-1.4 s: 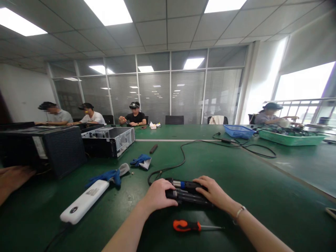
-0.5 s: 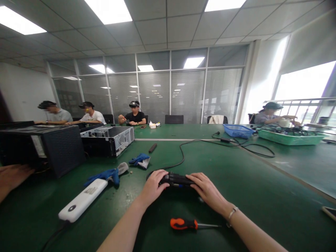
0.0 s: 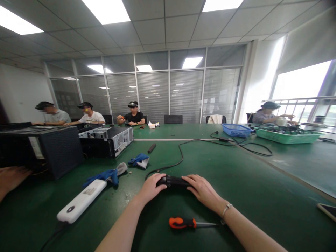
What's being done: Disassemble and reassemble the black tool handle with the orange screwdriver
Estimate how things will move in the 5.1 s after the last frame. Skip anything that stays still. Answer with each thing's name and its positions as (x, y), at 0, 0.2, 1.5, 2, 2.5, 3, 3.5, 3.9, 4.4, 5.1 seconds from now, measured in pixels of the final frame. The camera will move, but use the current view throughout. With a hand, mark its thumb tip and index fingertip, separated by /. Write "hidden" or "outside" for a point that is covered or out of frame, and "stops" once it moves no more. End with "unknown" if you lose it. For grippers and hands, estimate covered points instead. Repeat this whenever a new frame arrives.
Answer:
black corded electric tool body: (184, 184) (187, 188) (191, 188) (191, 188) (190, 186) (187, 187) (188, 187) (187, 187) (187, 185) (189, 187)
black handle cover shell: (177, 181) (181, 185) (185, 185) stops
left hand: (166, 187)/(167, 176) (169, 193)/(170, 179) (174, 191)/(176, 180) (173, 192)/(175, 181) (174, 193)/(176, 178) (174, 191)/(177, 177) (176, 190)/(179, 178) (177, 189)/(178, 181) (170, 192)/(175, 176) (174, 189)/(179, 177)
right hand: (189, 187)/(182, 178) (193, 192)/(185, 181) (197, 192)/(192, 183) (197, 192)/(191, 183) (194, 190)/(190, 181) (192, 190)/(187, 179) (191, 190)/(187, 181) (189, 189)/(185, 181) (190, 186)/(186, 180) (190, 189)/(186, 175)

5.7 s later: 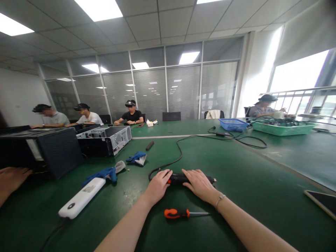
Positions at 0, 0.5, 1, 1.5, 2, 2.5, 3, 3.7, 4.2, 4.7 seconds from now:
orange and black screwdriver: (185, 213) (185, 213) (185, 213) (185, 213) (185, 213) (185, 213) (185, 213) (185, 213) (185, 213) (183, 198)
left hand: (168, 183)/(174, 172) (169, 185)/(174, 174) (169, 190)/(167, 168) (169, 190)/(166, 167) (169, 190)/(167, 167) (169, 191)/(167, 168) (167, 189)/(169, 173) (167, 189)/(169, 171) (170, 187)/(171, 175) (170, 189)/(174, 175)
right hand: (185, 184)/(182, 172) (184, 182)/(182, 173) (183, 181)/(181, 173) (182, 180)/(180, 172) (183, 180)/(180, 173) (183, 183)/(181, 175) (183, 182)/(181, 174) (184, 183)/(182, 176) (184, 184)/(182, 176) (176, 195)/(175, 191)

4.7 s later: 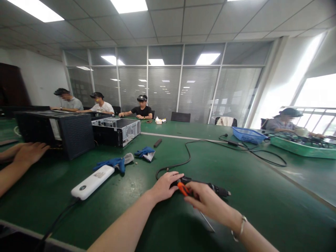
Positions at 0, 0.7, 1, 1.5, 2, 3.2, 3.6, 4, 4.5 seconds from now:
black handle cover shell: (192, 181) (187, 183) (188, 184) (184, 184) (184, 184) (192, 186) (194, 187) (190, 187) (190, 187)
orange and black screwdriver: (193, 202) (192, 177) (190, 178) (185, 173) (185, 175) (189, 175) (189, 175) (194, 172) (195, 171)
left hand: (178, 189)/(184, 176) (181, 188)/(186, 180) (181, 187)/(186, 179) (181, 187)/(185, 183) (180, 187)/(184, 182) (180, 192)/(185, 186) (179, 192)/(185, 185) (179, 193)/(184, 184) (180, 193)/(183, 183)
right hand: (187, 197)/(186, 192) (193, 182)/(192, 166) (192, 183)/(190, 168) (185, 173)/(181, 160) (188, 178)/(185, 164) (190, 180)/(191, 162) (191, 178)/(194, 162) (195, 174)/(202, 161) (194, 173)/(202, 159)

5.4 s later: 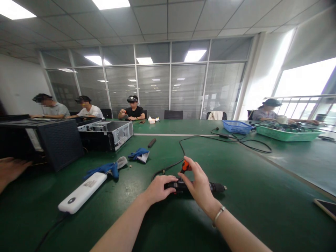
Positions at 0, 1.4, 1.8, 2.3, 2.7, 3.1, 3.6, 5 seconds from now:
black corded electric tool body: (194, 187) (197, 189) (197, 189) (198, 188) (198, 188) (200, 189) stops
black handle cover shell: (184, 184) (188, 186) (189, 185) (184, 185) (185, 185) (187, 185) (193, 185) (190, 184)
left hand: (176, 192)/(179, 181) (179, 193)/(182, 183) (179, 193)/(182, 183) (170, 190)/(172, 184) (168, 185)/(170, 184) (172, 186)/(174, 186) stops
right hand: (183, 172)/(185, 158) (185, 174)/(185, 158) (185, 174)/(185, 159) (186, 173)/(186, 157) (186, 173)/(183, 160) (188, 174)/(192, 159) (187, 178)/(191, 164) (182, 177)/(180, 163)

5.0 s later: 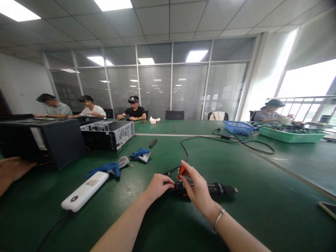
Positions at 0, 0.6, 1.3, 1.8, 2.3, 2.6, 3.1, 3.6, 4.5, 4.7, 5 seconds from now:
black corded electric tool body: (204, 189) (204, 188) (204, 188) (204, 188) (205, 189) (204, 188) (204, 188) (205, 189) (201, 188) (199, 189) (196, 190)
orange and black screwdriver: (180, 174) (178, 178) (177, 178) (177, 179) (177, 180) (177, 179) (177, 180) (179, 179) (174, 192) (169, 208) (177, 229)
left hand: (174, 186)/(176, 186) (175, 186)/(176, 187) (174, 186)/(177, 187) (175, 186)/(177, 187) (175, 186)/(176, 188) (174, 186)/(176, 188) (174, 186)/(176, 188) (175, 186)/(177, 187) (172, 197)/(179, 178) (174, 198)/(178, 180) (176, 199)/(177, 186)
right hand: (184, 177)/(181, 163) (180, 181)/(177, 167) (180, 183)/(176, 167) (180, 182)/(176, 168) (180, 183)/(177, 169) (179, 185)/(177, 169) (179, 184)/(177, 168) (184, 184)/(182, 170) (174, 196)/(165, 181) (174, 211)/(161, 198) (179, 227)/(162, 219)

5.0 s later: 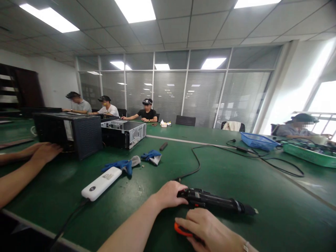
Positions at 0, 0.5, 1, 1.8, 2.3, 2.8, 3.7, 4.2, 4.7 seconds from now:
black corded electric tool body: (213, 200) (215, 198) (223, 194) (290, 198) (290, 201) (296, 204) (296, 204) (296, 204) (272, 195)
black handle cover shell: (207, 197) (208, 194) (216, 190) (282, 192) (267, 185) (251, 187) (193, 196) stops
orange and black screwdriver: (193, 236) (204, 220) (204, 220) (204, 220) (204, 220) (201, 207) (199, 209) stops
left hand: (188, 206)/(190, 192) (189, 203)/(192, 191) (185, 190)/(187, 180) (184, 191)/(186, 188) (184, 191)/(187, 190) (196, 213)/(197, 201) (182, 197)/(183, 182) (184, 198)/(184, 185) (181, 199)/(182, 190)
right hand: (193, 235)/(176, 223) (208, 204)/(203, 188) (230, 202)/(224, 191) (289, 199)/(297, 200) (276, 192)/(283, 194) (259, 196)/(262, 194) (201, 202)/(196, 195) (264, 190)/(275, 184) (275, 199)/(275, 198)

